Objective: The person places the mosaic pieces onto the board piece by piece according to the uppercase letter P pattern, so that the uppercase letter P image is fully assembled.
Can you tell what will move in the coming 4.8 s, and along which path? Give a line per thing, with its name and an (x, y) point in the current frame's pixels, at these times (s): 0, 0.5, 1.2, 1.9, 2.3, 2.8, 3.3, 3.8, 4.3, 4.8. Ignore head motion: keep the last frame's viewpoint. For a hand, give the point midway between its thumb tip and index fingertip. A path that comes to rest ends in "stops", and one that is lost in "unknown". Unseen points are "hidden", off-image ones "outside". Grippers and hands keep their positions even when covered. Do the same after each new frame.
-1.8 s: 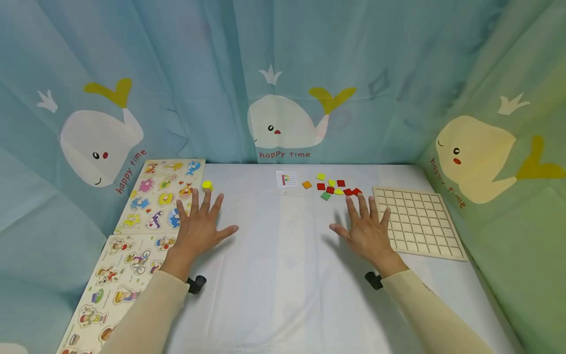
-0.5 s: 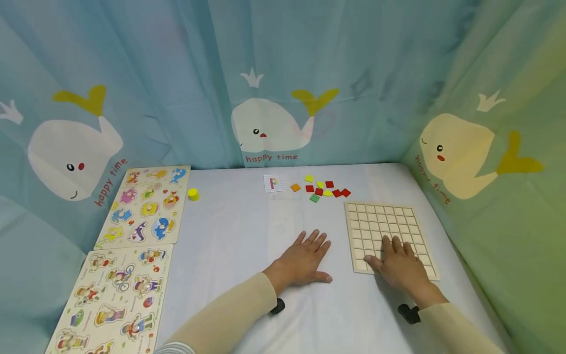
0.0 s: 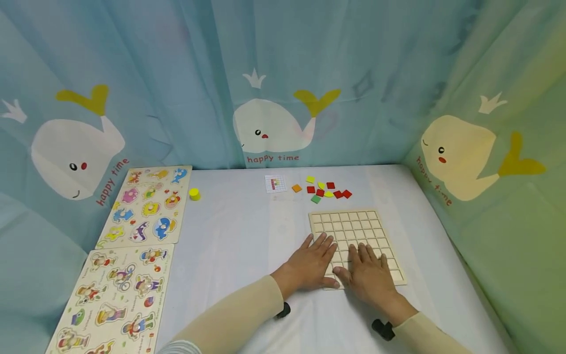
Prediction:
wooden grid board: (356, 247) (317, 245) (282, 246) (281, 241) stops
left hand: (348, 264) (309, 262) (267, 256) (264, 250) (257, 244) stops
right hand: (355, 256) (333, 261) (324, 244) (321, 237) unknown

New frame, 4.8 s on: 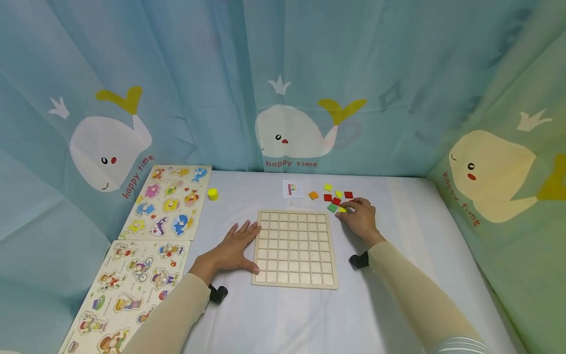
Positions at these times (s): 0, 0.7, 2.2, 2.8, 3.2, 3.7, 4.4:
yellow mosaic tile: (342, 209) (342, 214) (333, 210) (311, 216) (305, 219) (303, 224) (303, 226)
right hand: (352, 210) (355, 213) (345, 210) (321, 217) (316, 220) (314, 224) (314, 227)

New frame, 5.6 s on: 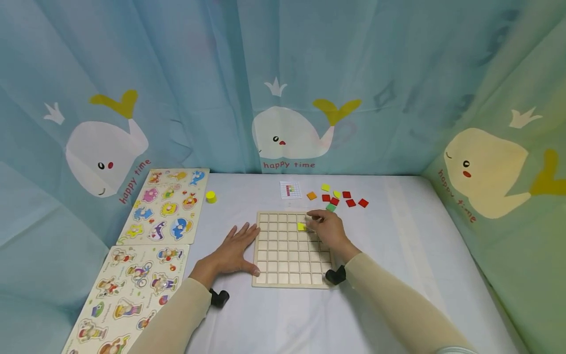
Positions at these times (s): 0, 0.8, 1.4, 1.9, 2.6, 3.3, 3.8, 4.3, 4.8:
orange mosaic tile: (311, 196) (311, 196) (310, 197) (310, 198) (310, 198) (311, 192) (306, 201) (297, 215) (292, 224)
right hand: (319, 218) (324, 194) (325, 197) (324, 194) (322, 198) (323, 192) (317, 201) (309, 215) (304, 224)

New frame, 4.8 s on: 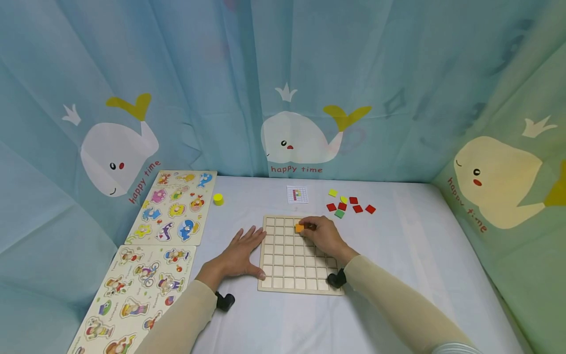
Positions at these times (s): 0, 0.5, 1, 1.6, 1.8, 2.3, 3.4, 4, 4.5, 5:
right hand: (311, 228) (309, 231) (309, 231) (310, 230) (310, 229) (315, 225) (344, 209) (379, 205) (384, 209) (382, 212)

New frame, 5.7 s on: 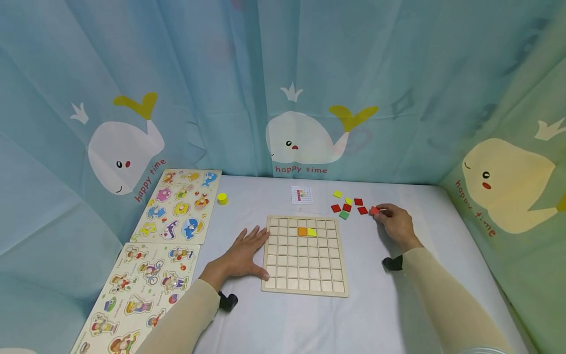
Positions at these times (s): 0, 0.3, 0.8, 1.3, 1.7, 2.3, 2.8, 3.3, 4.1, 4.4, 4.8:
red mosaic tile: (374, 210) (374, 210) (366, 208) (352, 209) (339, 211) (322, 216) (301, 223) (295, 228) stops
right hand: (388, 211) (388, 211) (380, 210) (367, 209) (353, 211) (334, 217) (314, 223) (308, 229) stops

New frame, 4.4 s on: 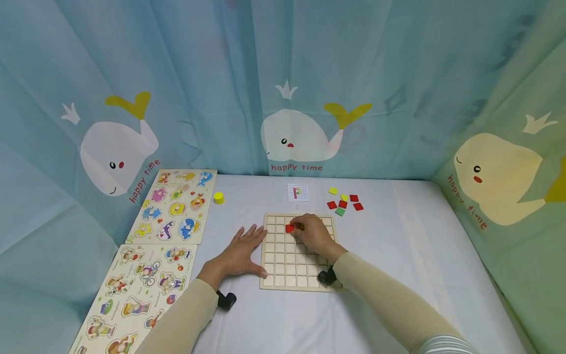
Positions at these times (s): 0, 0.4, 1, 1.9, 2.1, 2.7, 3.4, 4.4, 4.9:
red mosaic tile: (358, 206) (358, 206) (358, 206) (358, 206) (358, 206) (357, 209) (355, 212) (350, 207) (338, 210)
right hand: (302, 229) (302, 227) (310, 217) (368, 202) (370, 205) (371, 207) (369, 212) (365, 206) (352, 211)

